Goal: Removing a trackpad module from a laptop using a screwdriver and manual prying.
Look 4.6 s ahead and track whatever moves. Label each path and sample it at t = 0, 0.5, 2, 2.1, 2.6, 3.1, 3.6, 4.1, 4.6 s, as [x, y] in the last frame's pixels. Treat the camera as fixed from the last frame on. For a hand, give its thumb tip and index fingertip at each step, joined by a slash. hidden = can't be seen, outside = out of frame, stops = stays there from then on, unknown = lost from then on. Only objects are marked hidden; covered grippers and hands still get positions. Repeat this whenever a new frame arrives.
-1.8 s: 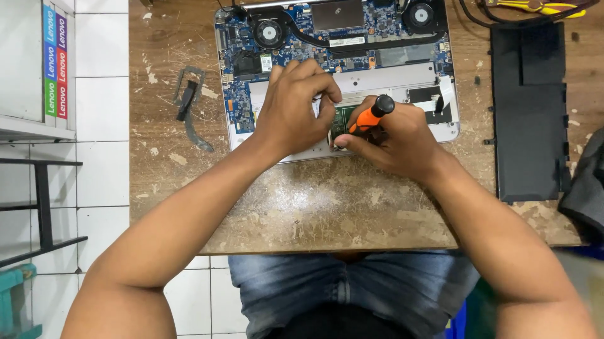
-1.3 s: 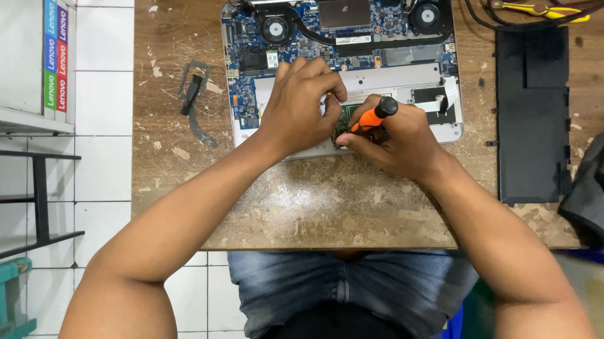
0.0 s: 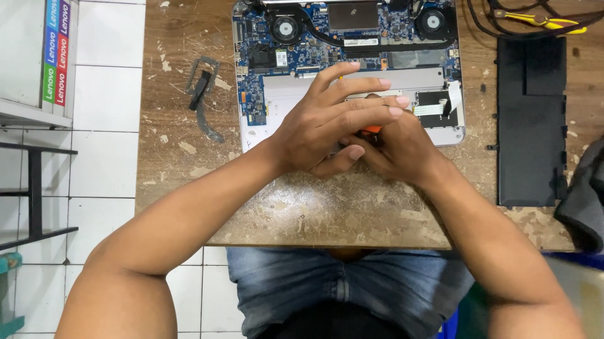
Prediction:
orange and black screwdriver: [373, 129] [368, 130] [358, 133] [363, 133] [365, 121] [360, 116] stops
left hand: [361, 149]/[395, 114] [358, 144]/[391, 117] [358, 137]/[378, 125] [361, 141]/[382, 124] [356, 134]/[386, 107] [377, 123]/[380, 106] [381, 121]/[376, 104] [391, 133]/[372, 108] [385, 130]/[374, 107]
right hand: [353, 137]/[350, 130] [354, 143]/[347, 134] [350, 139]/[347, 129] [354, 136]/[344, 132] [351, 132]/[361, 119] [351, 127]/[365, 127] [349, 128]/[357, 127] stops

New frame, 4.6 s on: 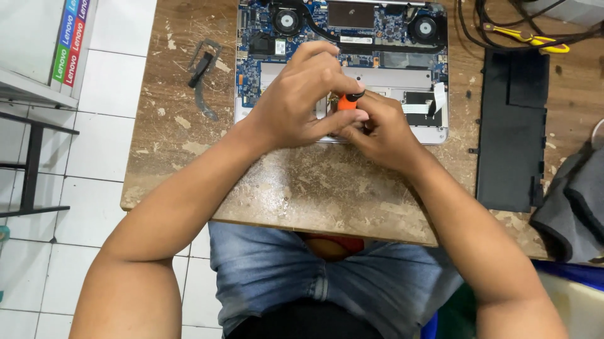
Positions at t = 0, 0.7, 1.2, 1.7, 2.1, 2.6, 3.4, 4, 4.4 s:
left hand: [365, 115]/[356, 92] [362, 116]/[349, 79] [355, 98]/[355, 87] [362, 111]/[359, 86] [358, 106]/[360, 89] [358, 107]/[359, 88] [358, 102]/[371, 84] [349, 99]/[363, 79] [352, 109]/[362, 82]
right hand: [336, 122]/[343, 120] [331, 117]/[338, 110] [331, 126]/[338, 108] [332, 129]/[331, 108] [332, 129]/[342, 119] [329, 137]/[334, 119] [330, 125]/[335, 123] [339, 127]/[330, 120] [340, 121]/[329, 118]

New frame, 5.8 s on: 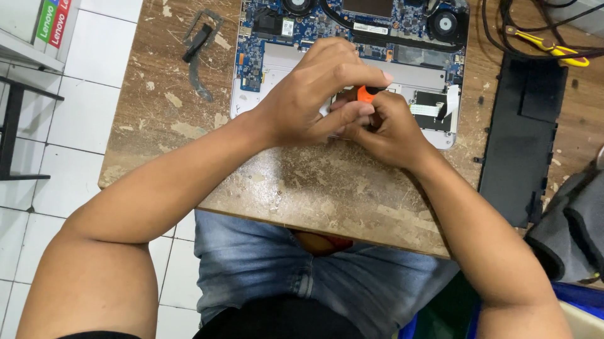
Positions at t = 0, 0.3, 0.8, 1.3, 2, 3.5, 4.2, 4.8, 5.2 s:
orange and black screwdriver: [364, 95] [362, 93] [362, 99] [360, 101] [362, 102] [358, 91] [351, 101] [353, 103] [354, 96]
left hand: [372, 109]/[384, 85] [358, 98]/[385, 78] [367, 114]/[387, 86] [370, 115]/[388, 86] [372, 117]/[385, 88] [372, 101]/[383, 74] [375, 119]/[374, 82] [374, 121]/[374, 85] [373, 102]/[379, 83]
right hand: [336, 123]/[335, 113] [344, 121]/[333, 114] [346, 121]/[354, 125] [339, 120]/[344, 123] [342, 121]/[341, 119] [340, 128]/[332, 106] [335, 133]/[342, 119] [340, 121]/[337, 114] [334, 131]/[331, 115]

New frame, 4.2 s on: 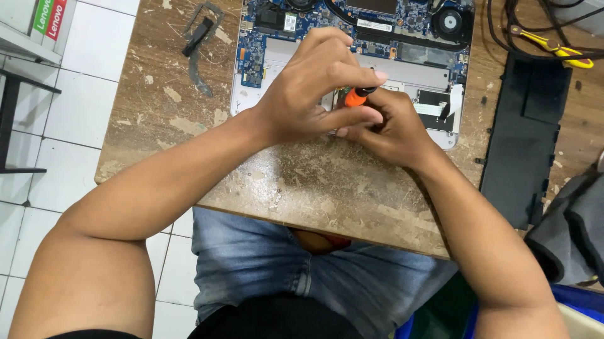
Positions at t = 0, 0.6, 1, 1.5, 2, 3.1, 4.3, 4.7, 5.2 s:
orange and black screwdriver: [354, 99] [356, 101] [358, 94] [360, 91] [357, 90] [361, 87] [357, 89] stops
left hand: [379, 117]/[379, 80] [377, 119]/[378, 82] [377, 100]/[384, 81] [373, 98]/[381, 75] [362, 109]/[372, 70] [357, 108]/[377, 68] [370, 107]/[378, 69] [375, 114]/[373, 75] [372, 114]/[374, 72]
right hand: [336, 131]/[344, 117] [342, 119]/[340, 112] [336, 129]/[333, 113] [337, 134]/[329, 107] [348, 118]/[332, 113] [341, 116]/[350, 113] [351, 112]/[347, 114] [344, 114]/[344, 110] [347, 112]/[356, 117]

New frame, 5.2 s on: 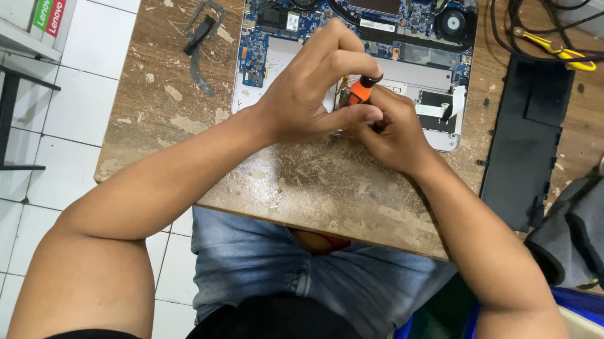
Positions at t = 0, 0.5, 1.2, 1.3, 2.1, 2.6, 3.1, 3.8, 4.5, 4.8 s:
orange and black screwdriver: [359, 92] [360, 92] [364, 92] [362, 95] [360, 95] [363, 96] [357, 96] [328, 51] stops
left hand: [376, 115]/[378, 72] [377, 116]/[378, 73] [375, 96]/[381, 80] [381, 116]/[378, 79] [378, 104]/[380, 79] [382, 119]/[381, 77] [380, 111]/[374, 81] [341, 31]/outside [344, 34]/[322, 8] [345, 35]/[323, 9]
right hand: [350, 113]/[359, 118] [346, 114]/[344, 115] [341, 131]/[335, 113] [342, 122]/[343, 113] [338, 130]/[339, 107] [344, 121]/[343, 108] [341, 125]/[342, 107] [342, 131]/[339, 90] stops

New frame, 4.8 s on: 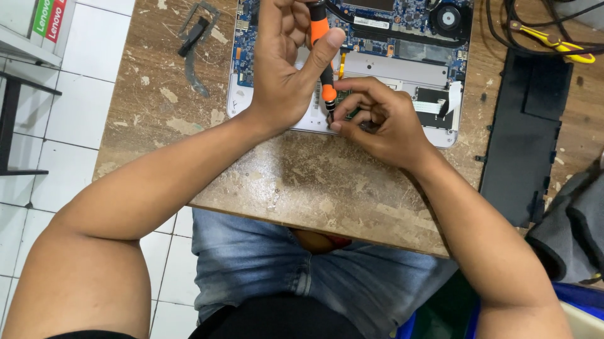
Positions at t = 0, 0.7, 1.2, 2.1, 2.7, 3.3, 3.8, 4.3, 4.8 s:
orange and black screwdriver: [323, 52] [323, 53] [319, 48] [338, 73] [349, 79] [365, 82] [454, 75] [430, 101] [432, 103]
left hand: [336, 32]/[313, 6] [337, 33]/[315, 8] [331, 29]/[308, 4] [358, 77]/[345, 41] [365, 97]/[344, 48] [366, 98]/[356, 35] [350, 131]/[372, 85] [353, 135]/[370, 105] [348, 135]/[362, 109]
right hand: [333, 128]/[334, 87] [333, 127]/[334, 87] [337, 119]/[337, 84] [380, 64]/[384, 40] [386, 71]/[385, 65] [353, 111]/[362, 97] [410, 100]/[498, 26] [406, 119]/[428, 77] [408, 119]/[432, 83]

